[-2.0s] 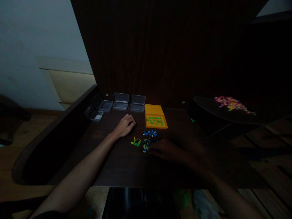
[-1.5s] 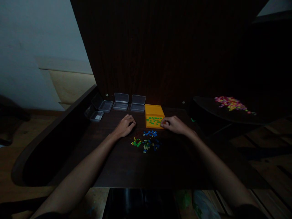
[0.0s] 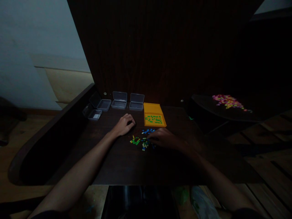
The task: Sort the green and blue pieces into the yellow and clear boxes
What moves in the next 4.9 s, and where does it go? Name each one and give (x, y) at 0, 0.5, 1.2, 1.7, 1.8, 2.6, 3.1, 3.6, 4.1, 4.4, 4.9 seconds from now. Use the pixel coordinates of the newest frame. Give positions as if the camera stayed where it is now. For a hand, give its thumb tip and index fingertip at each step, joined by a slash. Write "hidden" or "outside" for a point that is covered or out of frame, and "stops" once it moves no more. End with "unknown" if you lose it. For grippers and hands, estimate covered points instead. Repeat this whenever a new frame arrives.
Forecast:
small green piece: hidden (148, 141) (156, 124) (155, 120) (155, 120) hidden hidden hidden hidden hidden hidden
small green piece: hidden hidden hidden hidden hidden (147, 138) (146, 135) (151, 128) (154, 121) (153, 120) hidden
right hand: (150, 141)/(148, 141) (151, 143)/(148, 143) (157, 125)/(155, 125) (157, 120)/(155, 121) (157, 120)/(155, 121) (150, 140)/(148, 140) (149, 138)/(148, 139) (152, 130)/(151, 131) (155, 121)/(153, 122) (156, 121)/(152, 120) (155, 127)/(151, 127)

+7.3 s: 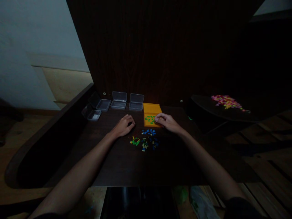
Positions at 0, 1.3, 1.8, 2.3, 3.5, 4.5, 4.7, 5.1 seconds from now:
small green piece: hidden hidden hidden hidden (147, 143) (150, 121) hidden hidden
right hand: (155, 120)/(155, 120) (150, 140)/(149, 140) (150, 144)/(147, 144) (149, 144)/(147, 144) (149, 146)/(147, 145) (152, 122)/(149, 123) (153, 127)/(150, 127) (148, 147)/(145, 147)

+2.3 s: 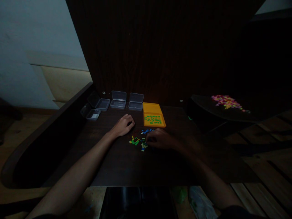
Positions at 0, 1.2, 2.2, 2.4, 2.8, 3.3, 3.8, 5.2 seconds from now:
small green piece: hidden (146, 143) (149, 121) hidden hidden hidden hidden hidden
small green piece: hidden hidden hidden hidden hidden (144, 143) (150, 121) hidden
right hand: (149, 144)/(147, 143) (148, 145)/(147, 144) (152, 122)/(149, 122) (152, 126)/(149, 127) (148, 147)/(144, 146) (147, 144)/(145, 145) (150, 122)/(150, 123) (146, 145)/(142, 144)

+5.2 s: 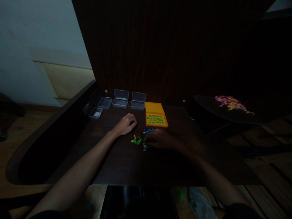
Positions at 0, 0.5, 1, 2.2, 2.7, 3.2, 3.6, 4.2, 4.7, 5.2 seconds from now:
small green piece: hidden hidden hidden hidden hidden hidden hidden (145, 141) (148, 135) (157, 122)
right hand: (148, 144)/(144, 143) (147, 144)/(144, 142) (148, 144)/(146, 144) (146, 141)/(145, 142) (147, 143)/(145, 142) (148, 144)/(145, 144) (149, 145)/(146, 142) (146, 144)/(146, 143) (150, 138)/(149, 135) (158, 123)/(157, 124)

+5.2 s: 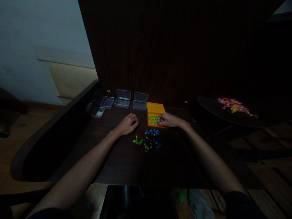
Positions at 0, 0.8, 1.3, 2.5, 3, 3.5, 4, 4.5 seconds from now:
small green piece: hidden hidden hidden (148, 139) (146, 138) (161, 124) (161, 121) hidden
right hand: (159, 124)/(159, 125) (161, 123)/(158, 125) (161, 124)/(156, 125) (150, 141)/(149, 141) (148, 139)/(147, 138) (162, 124)/(160, 125) (161, 120)/(160, 123) (142, 143)/(139, 141)

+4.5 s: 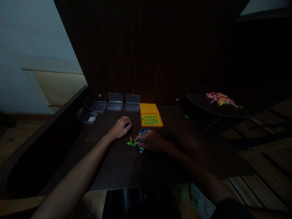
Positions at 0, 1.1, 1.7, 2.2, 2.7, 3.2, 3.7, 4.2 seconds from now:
small green piece: (135, 142) (157, 121) (158, 123) (156, 121) (155, 121) (157, 123) (157, 123) hidden
right hand: (137, 144)/(135, 143) (157, 121)/(156, 122) (158, 124)/(157, 124) (159, 121)/(154, 122) (158, 120)/(153, 122) (160, 121)/(156, 124) (162, 122)/(158, 124) (150, 132)/(145, 132)

